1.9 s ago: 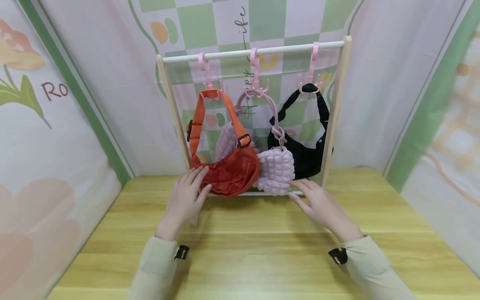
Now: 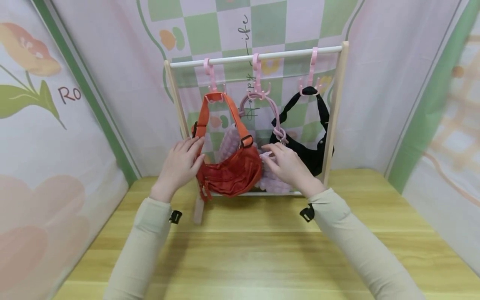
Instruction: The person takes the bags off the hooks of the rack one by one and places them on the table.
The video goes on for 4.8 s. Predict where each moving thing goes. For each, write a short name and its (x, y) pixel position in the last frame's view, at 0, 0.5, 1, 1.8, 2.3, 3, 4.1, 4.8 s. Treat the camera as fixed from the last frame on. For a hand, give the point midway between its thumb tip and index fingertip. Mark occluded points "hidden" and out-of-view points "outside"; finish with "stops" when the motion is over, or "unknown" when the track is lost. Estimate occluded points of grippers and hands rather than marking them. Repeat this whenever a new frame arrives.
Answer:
left hand: (214, 147) (214, 139) (213, 132) (210, 123) (209, 117) (209, 109) (209, 95) (211, 86)
right hand: (272, 153) (269, 145) (265, 139) (259, 131) (256, 127) (255, 124) (249, 122) (248, 121)

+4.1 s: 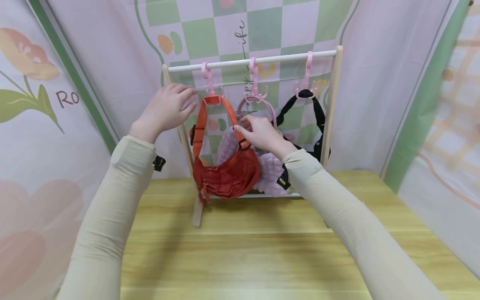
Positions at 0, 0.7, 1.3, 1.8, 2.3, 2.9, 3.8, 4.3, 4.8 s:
left hand: (207, 98) (209, 89) (209, 80) (214, 71) stops

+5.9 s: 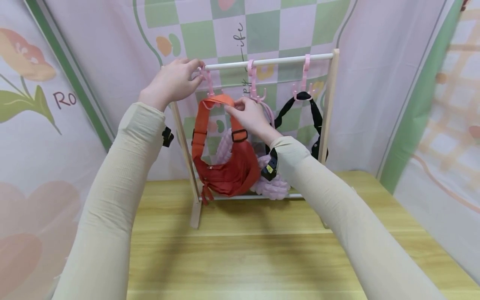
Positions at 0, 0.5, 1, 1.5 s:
right hand: (239, 105) (238, 98) (238, 90) unknown

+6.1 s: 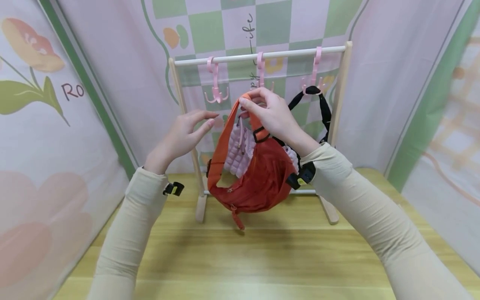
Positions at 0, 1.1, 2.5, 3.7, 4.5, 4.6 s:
red-orange waist bag: (255, 185) (255, 187) (258, 191) (257, 195) (252, 199) (251, 200)
left hand: (227, 119) (236, 132) (243, 147) (235, 145) (231, 141) (231, 141)
right hand: (251, 99) (253, 99) (267, 100) (284, 117) (286, 132) (286, 135)

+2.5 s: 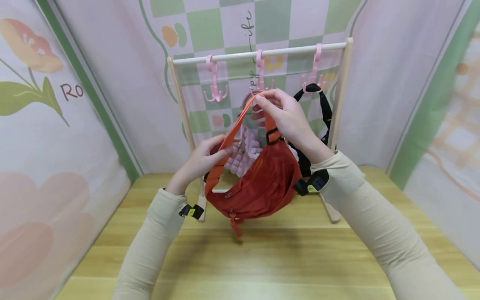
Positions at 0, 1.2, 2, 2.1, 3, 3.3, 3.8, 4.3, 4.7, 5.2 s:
red-orange waist bag: (258, 190) (257, 194) (252, 199) (252, 199) (246, 203) (246, 204) (246, 207) (244, 210) stops
left hand: (242, 146) (235, 144) (231, 140) (231, 140) (225, 148) (225, 149) (223, 152) (219, 154) (216, 157) (214, 159)
right hand: (266, 98) (284, 115) (286, 131) (286, 133) (284, 145) (285, 148) (287, 152) (286, 158) (288, 162) (290, 163)

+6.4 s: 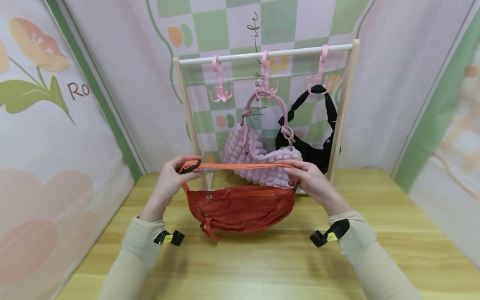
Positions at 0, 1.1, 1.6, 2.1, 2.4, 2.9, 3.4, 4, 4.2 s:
red-orange waist bag: (241, 209) (232, 207) (229, 207) (224, 213) (221, 217) (215, 226) (211, 229) (206, 232) (203, 234)
left hand: (212, 164) (196, 163) (193, 167) (190, 176) (185, 178) (179, 188) (175, 190) stops
right hand: (293, 166) (286, 171) (284, 172) (283, 174) (280, 177) (270, 188) (266, 190) (261, 194) (260, 195)

